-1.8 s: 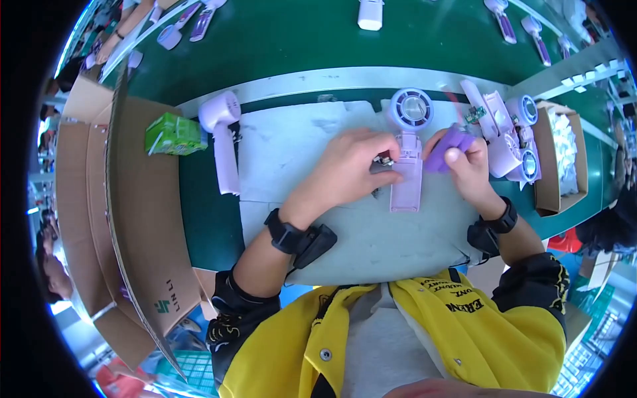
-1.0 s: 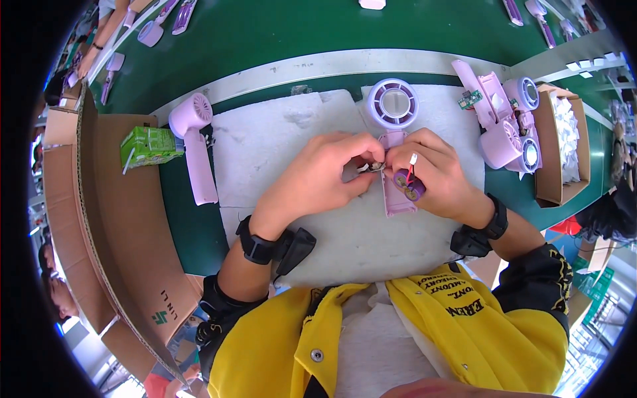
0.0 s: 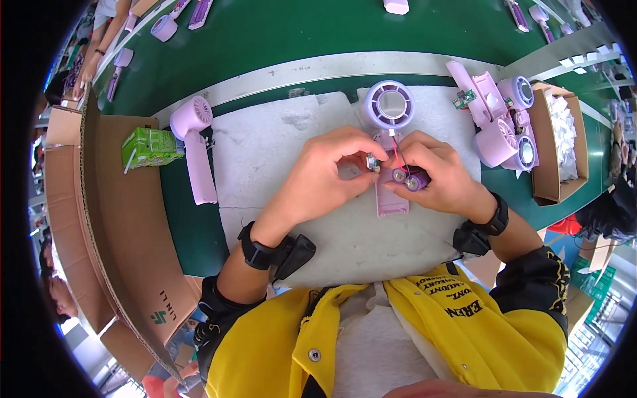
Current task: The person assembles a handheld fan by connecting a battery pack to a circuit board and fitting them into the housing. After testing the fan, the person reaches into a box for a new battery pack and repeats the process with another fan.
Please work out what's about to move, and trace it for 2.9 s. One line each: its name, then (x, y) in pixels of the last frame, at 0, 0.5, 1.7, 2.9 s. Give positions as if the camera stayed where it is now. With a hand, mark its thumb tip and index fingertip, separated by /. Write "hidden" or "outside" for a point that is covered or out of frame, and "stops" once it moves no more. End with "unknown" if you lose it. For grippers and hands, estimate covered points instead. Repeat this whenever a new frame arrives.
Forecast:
left hand: (375, 179)/(383, 162) (359, 173)/(374, 161) (378, 172)/(381, 168) (363, 169)/(381, 143)

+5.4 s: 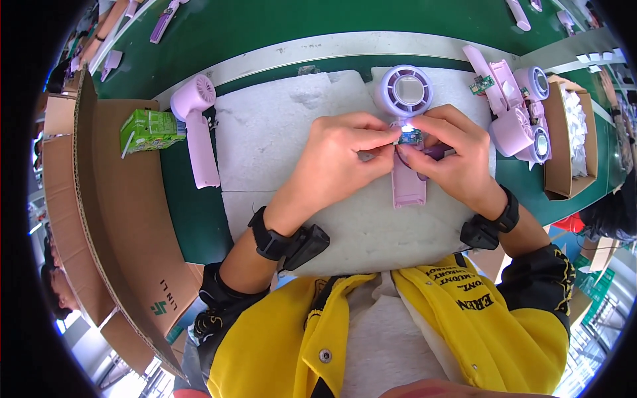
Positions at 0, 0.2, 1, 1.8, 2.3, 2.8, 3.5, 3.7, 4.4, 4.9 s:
lilac handheld fan housing: (406, 131) (406, 131) (407, 130) (407, 132) (406, 134) (406, 132) (387, 115) stops
purple battery pack: (434, 153) (434, 153) (443, 156) (440, 158) (442, 154) (439, 160) (424, 138) stops
small green circuit board: (409, 136) (409, 137) (404, 144) (404, 145) (405, 143) (404, 144) (383, 126) stops
left hand: (384, 150)/(400, 131) (386, 149)/(400, 133) (388, 158)/(403, 129) (389, 156)/(402, 131) (387, 148)/(406, 129) (383, 147)/(408, 134) (371, 139)/(390, 115) stops
right hand: (409, 148)/(411, 121) (410, 148)/(411, 122) (418, 153)/(419, 136) (418, 154)/(420, 140) (419, 147)/(420, 134) (424, 169)/(414, 133) (443, 155)/(444, 144) (441, 156)/(443, 149) (443, 154)/(445, 148) (447, 146)/(449, 138)

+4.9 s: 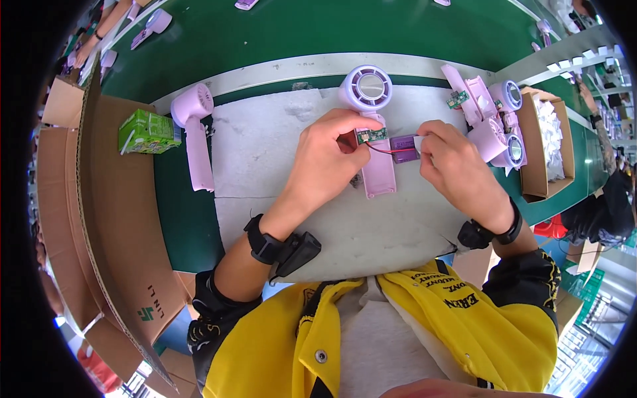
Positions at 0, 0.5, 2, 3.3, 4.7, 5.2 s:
lilac handheld fan housing: (371, 126) (362, 137) (372, 115) (363, 113) (259, 37) (259, 37)
purple battery pack: (410, 148) (414, 151) (401, 174) (377, 160) (272, 61) (272, 61)
left hand: (362, 148)/(377, 126) (365, 147)/(379, 127) (369, 151)/(380, 125) (370, 157)/(384, 126) (386, 124)/(383, 98) (406, 118)/(404, 101)
right hand: (428, 156)/(430, 148) (429, 150)/(425, 118) (414, 216)/(389, 152) (391, 198)/(397, 167) (390, 104)/(377, 61) (193, 120)/(175, 97)

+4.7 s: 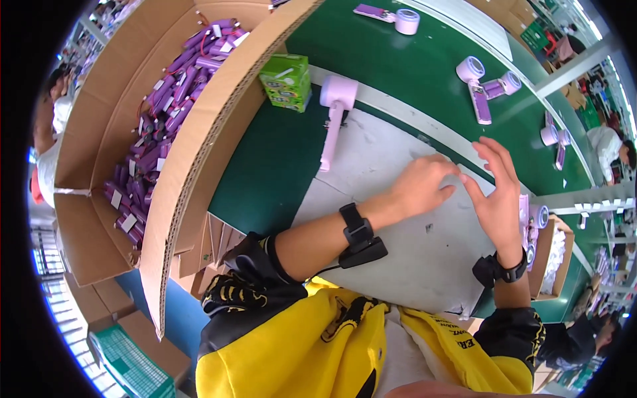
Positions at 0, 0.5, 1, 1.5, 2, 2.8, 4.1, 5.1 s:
green drink carton with straw: (287, 82) (287, 82) (306, 130) (269, 303) (272, 310) (273, 277) hidden hidden
lilac handheld fan housing: (335, 116) (335, 116) (335, 116) (335, 116) (335, 116) (335, 116) (357, 113) (485, 175)
small green circuit board: (326, 124) (326, 124) (326, 124) (326, 124) (326, 124) (326, 124) (343, 118) hidden
left hand: (448, 188)/(456, 168) (460, 190)/(464, 177) (476, 188)/(481, 186) (467, 193)/(469, 193) (463, 192)/(464, 192) (455, 212)/(457, 212) (453, 188)/(460, 190) (485, 171)/(480, 163)
right hand: (468, 174)/(477, 141) (319, 90)/(313, 60) (338, 136)/(332, 104) (326, 346)/(300, 337) (318, 355)/(297, 352) (320, 306)/(304, 290) (355, 94)/(355, 63) (497, 165)/(481, 130)

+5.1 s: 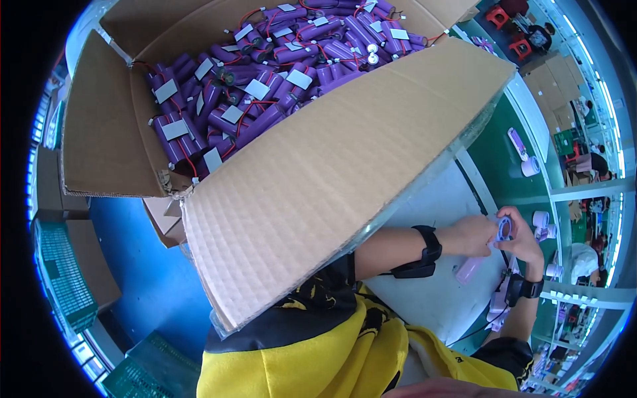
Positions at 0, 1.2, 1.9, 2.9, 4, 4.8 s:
lilac handheld fan housing: (484, 249) (483, 255) (464, 256) (473, 260) stops
purple battery pack: hidden hidden (489, 284) (451, 280) hidden hidden
left hand: (489, 248)/(487, 240) (477, 261)/(477, 255) (450, 261)/(455, 256) (437, 268)/(454, 259) (437, 270)/(449, 265) (454, 263)/(451, 259)
right hand: (497, 246)/(500, 216) (395, 18)/(394, 15) (512, 257)/(505, 260) (442, 269)/(452, 264) stops

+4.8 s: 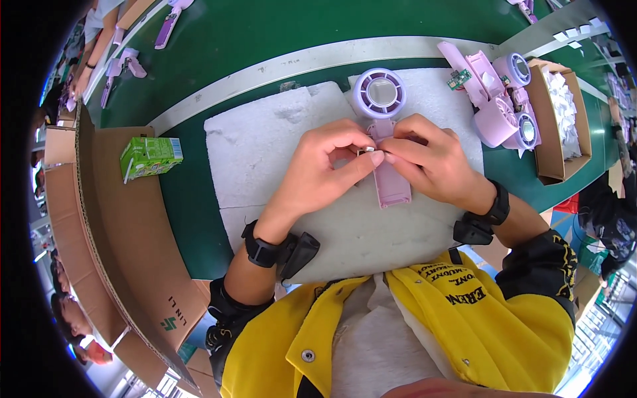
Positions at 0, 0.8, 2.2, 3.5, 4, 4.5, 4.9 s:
purple battery pack: hidden (421, 152) (420, 154) (420, 148) (419, 146) (422, 143) (427, 139)
small green circuit board: (365, 151) (364, 148) (365, 138) (393, 140) stops
left hand: (379, 155)/(375, 153) (373, 162)/(379, 144) (368, 161)/(366, 133) (370, 156)/(382, 135) (373, 156)/(383, 136) (379, 156)/(383, 129) (378, 159)/(385, 126)
right hand: (389, 159)/(387, 148) (392, 156)/(386, 147) (390, 157)/(389, 149) (393, 151)/(393, 127) (391, 150)/(394, 126) (396, 143)/(399, 126) (402, 142)/(404, 129)

